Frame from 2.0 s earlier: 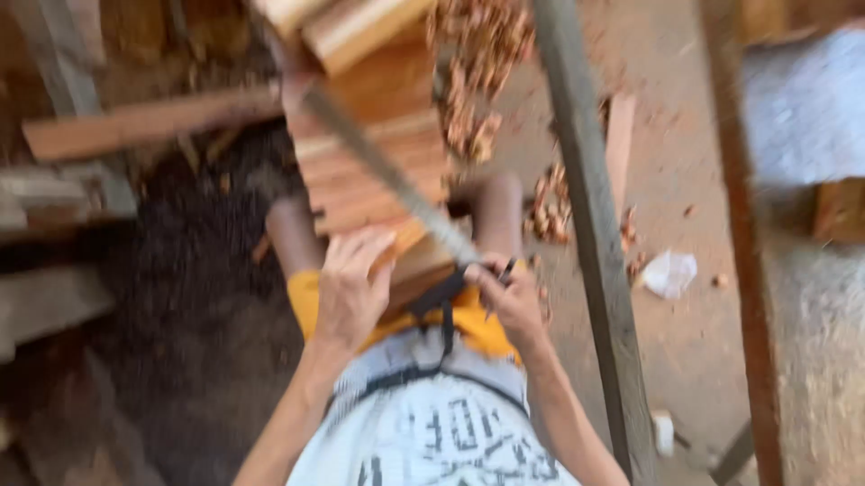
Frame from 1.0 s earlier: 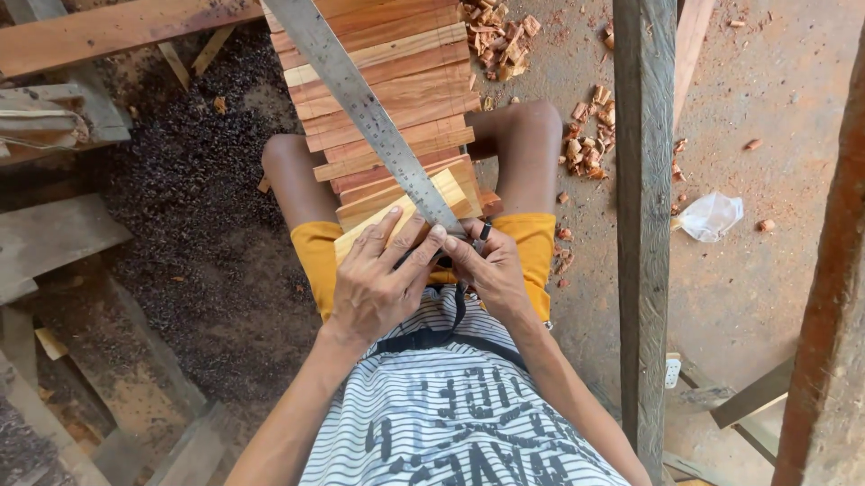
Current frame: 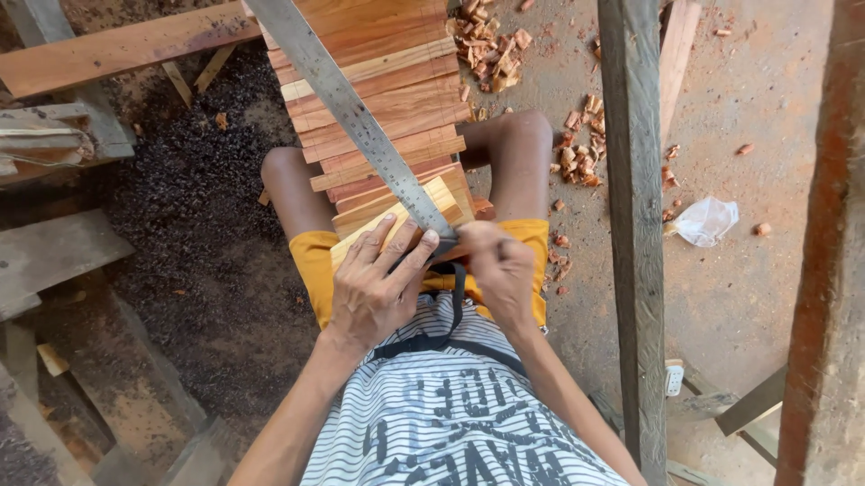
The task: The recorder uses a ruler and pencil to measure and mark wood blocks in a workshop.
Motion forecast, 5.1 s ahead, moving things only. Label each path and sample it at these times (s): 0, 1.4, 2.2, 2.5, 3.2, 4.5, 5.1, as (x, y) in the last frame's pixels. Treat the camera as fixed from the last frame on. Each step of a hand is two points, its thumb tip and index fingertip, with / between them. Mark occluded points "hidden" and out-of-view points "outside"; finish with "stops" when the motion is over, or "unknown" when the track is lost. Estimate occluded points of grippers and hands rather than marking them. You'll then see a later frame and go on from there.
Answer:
steel try square with black handle: (370, 138) (585, 226) (581, 267) (570, 246) (608, 211) hidden (553, 216)
flat wood block: (397, 221) (467, 250) outside outside hidden hidden hidden
flat wood block: (368, 212) (368, 212) (368, 212) (368, 212) (368, 212) (407, 135) (395, 154)
left hand: (422, 265)/(434, 233) (426, 235)/(430, 214) outside outside (368, 341)/(355, 323) (406, 248)/(372, 190) (384, 263)/(376, 217)
right hand: (473, 236)/(457, 236) (599, 295)/(573, 286) (578, 315)/(563, 313) (565, 303)/(566, 295) (621, 248)/(610, 246) (549, 238)/(555, 241) (542, 240)/(544, 238)

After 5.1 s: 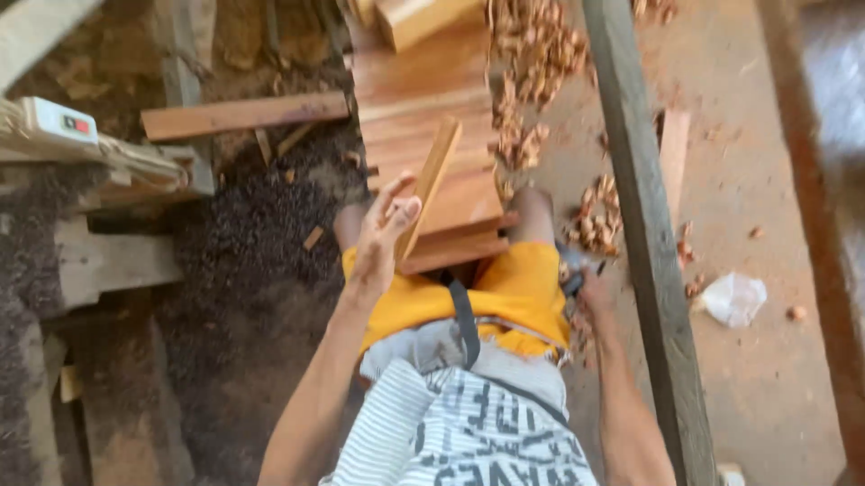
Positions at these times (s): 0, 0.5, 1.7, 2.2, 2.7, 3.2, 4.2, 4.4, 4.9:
steel try square with black handle: (573, 267) (632, 172) (530, 145) (448, 158) (457, 157) (458, 157) (457, 187) (454, 184) (440, 164)
pen with black cap: hidden hidden hidden (504, 246) (507, 242) (508, 244) (554, 212) (565, 204) (492, 178)
flat wood block: (428, 186) (432, 204) (437, 202) (444, 197) (443, 194) (446, 195) (454, 199) (455, 194) (438, 200)
left hand: (411, 215)/(409, 188) (461, 232)/(439, 186) (446, 229)/(433, 182) (474, 253)/(473, 190) (470, 242)/(477, 208) (473, 242)/(477, 210) (459, 241)/(459, 210) stops
right hand: (562, 290)/(564, 290) (680, 261)/(690, 242) (571, 227)/(550, 231) (480, 224)/(477, 226) (486, 218)/(480, 221) (488, 219)/(481, 223) (518, 212)/(506, 224) (595, 186)/(549, 192) (482, 168)/(480, 162)

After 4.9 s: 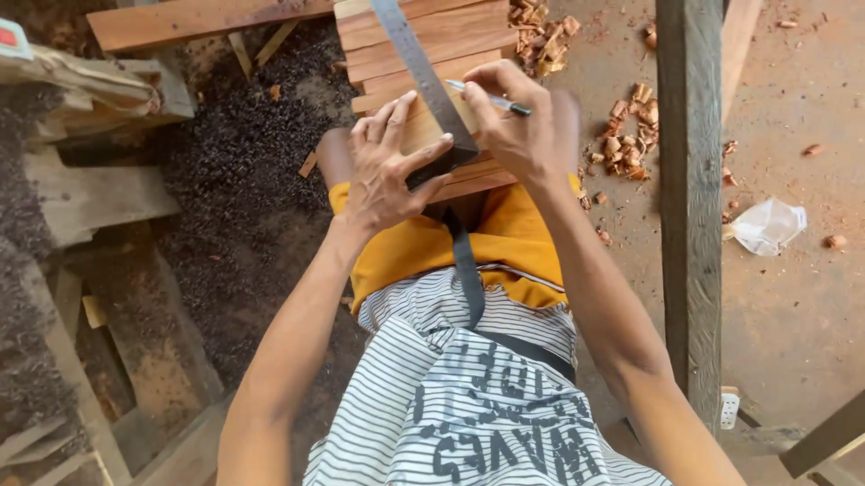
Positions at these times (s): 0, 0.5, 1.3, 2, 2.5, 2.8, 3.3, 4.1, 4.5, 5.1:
steel try square with black handle: (426, 78) (434, 74) (435, 63) (569, 203) (471, 142) (476, 148) (478, 145) (476, 143) (471, 130) (481, 152)
pen with black cap: (489, 97) (488, 92) (491, 124) (615, 206) (529, 156) (530, 154) (532, 154) (529, 147) (513, 85) (559, 179)
flat wood block: (430, 121) (429, 122) (446, 99) (461, 122) (443, 143) (446, 134) (445, 132) (444, 133) (444, 133) (444, 147)
left hand: (451, 183)/(454, 142) (454, 178)/(457, 136) (457, 166)/(459, 121) (441, 135)/(438, 103) (412, 136)/(409, 110) (426, 129)/(418, 102) (437, 136)/(426, 107) (435, 138)/(425, 105) (434, 134)/(425, 103) (435, 135)/(426, 111)
right hand: (477, 83)/(474, 76) (468, 76)/(468, 74) (473, 129)/(475, 144) (582, 195)/(586, 184) (504, 144)/(512, 145) (501, 151)/(508, 148) (499, 154)/(509, 152) (497, 148)/(502, 144) (527, 55)/(503, 82) (531, 167)/(533, 180)

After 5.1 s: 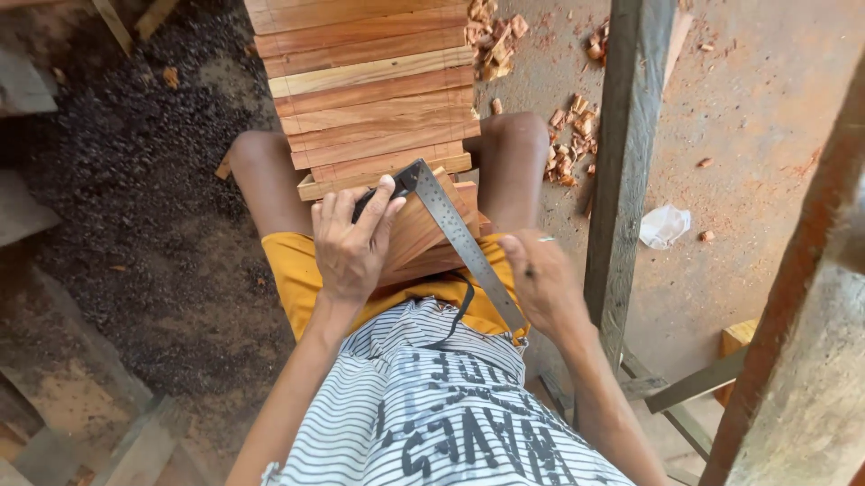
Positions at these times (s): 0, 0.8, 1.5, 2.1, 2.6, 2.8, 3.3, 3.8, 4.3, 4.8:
steel try square with black handle: (454, 229) (484, 205) (471, 251) (464, 242) stops
pen with black cap: (532, 257) (540, 289) (506, 208) (509, 205) (490, 213) (490, 214) (486, 213) (486, 213) (540, 223) (518, 256)
flat wood block: (412, 223) (409, 238) (431, 215) stops
left hand: (401, 207)/(390, 181) (396, 261)/(376, 235) (407, 250)/(415, 218) (404, 241)/(410, 210) stops
right hand: (505, 244)/(506, 250) (523, 266)/(512, 287) (475, 198)/(474, 178) (472, 198)/(473, 190) (452, 223)/(444, 225) (452, 225)/(443, 226) (450, 225)/(442, 229) (453, 224)/(443, 228) (539, 202)/(511, 209) (502, 246)/(496, 231)

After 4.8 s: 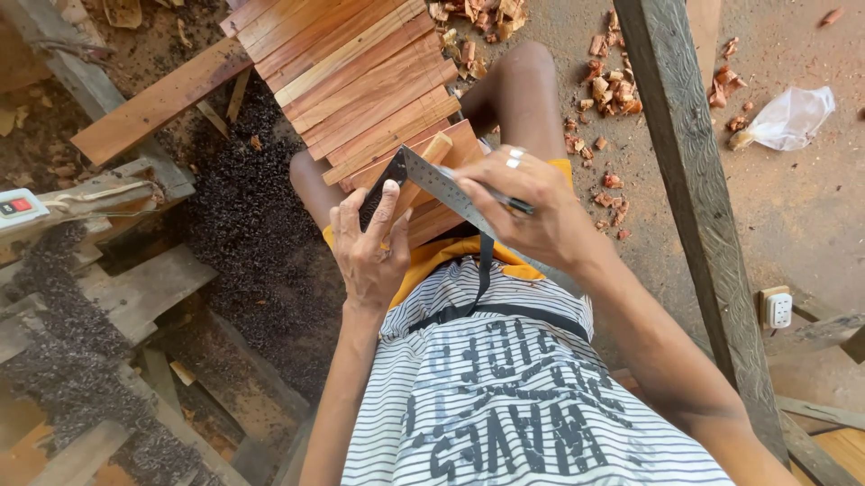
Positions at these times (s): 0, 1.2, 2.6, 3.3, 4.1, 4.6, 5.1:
steel try square with black handle: (462, 203) (520, 243) (420, 181) (423, 184) stops
pen with black cap: (492, 193) (564, 254) (508, 143) (469, 186) (463, 183) (465, 184) (454, 179)
flat wood block: (414, 182) (422, 209) (401, 196) (398, 199) stops
left hand: (404, 214)/(392, 181) (430, 265)/(451, 251) (388, 190)/(367, 171) stops
right hand: (471, 187)/(461, 176) (505, 254)/(506, 241) (474, 130)/(470, 133) (458, 181)/(452, 167) (449, 181)/(439, 173) (449, 183)/(440, 174) (437, 177)/(427, 163)

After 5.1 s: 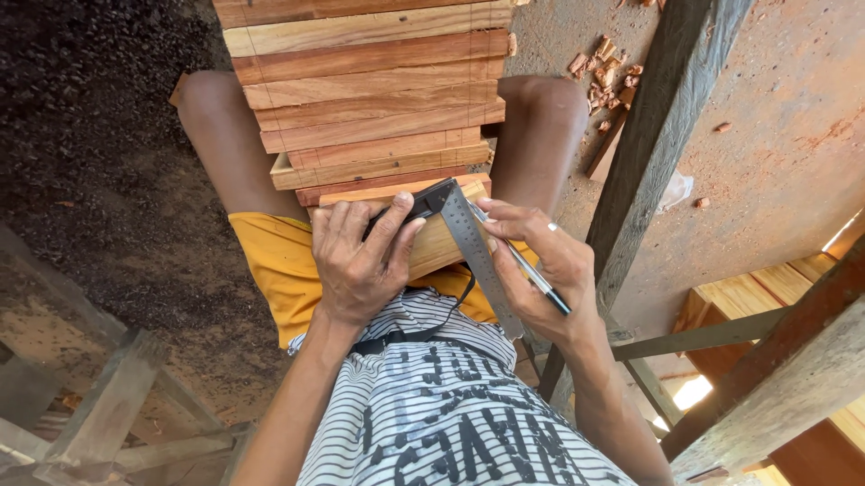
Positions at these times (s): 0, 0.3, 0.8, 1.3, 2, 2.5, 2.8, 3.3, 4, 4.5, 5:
steel try square with black handle: (473, 246) (476, 254) (654, 313) (651, 260) (460, 174) (458, 148) (459, 143) (456, 146) (454, 136) (467, 150) (631, 203)
pen with black cap: (522, 262) (576, 311) (641, 393) (654, 357) (497, 248) (499, 245) (499, 242) (589, 255) (548, 257) (498, 230) (622, 286)
flat wood block: (427, 240) (434, 245) (449, 306) (460, 307) (473, 299) (468, 255) (470, 251) (469, 256) (460, 260) (483, 279) (489, 293)
left hand: (419, 222)/(407, 195) (419, 222)/(407, 196) (537, 384)/(541, 360) (417, 294)/(419, 247) (470, 301)/(487, 249) (443, 263)/(468, 238) (443, 259)/(471, 236) (447, 263)/(475, 241) (449, 266)/(474, 244) (456, 277)/(482, 248) (423, 268)/(458, 245)
right hand: (496, 244)/(493, 225) (542, 291)/(538, 276) (616, 360)/(584, 332) (625, 347)/(615, 333) (470, 249)/(462, 258) (474, 241)/(459, 237) (475, 238)/(462, 238) (621, 245)/(565, 226) (532, 254)/(525, 234) (477, 232)/(473, 228) (600, 274)/(589, 275)

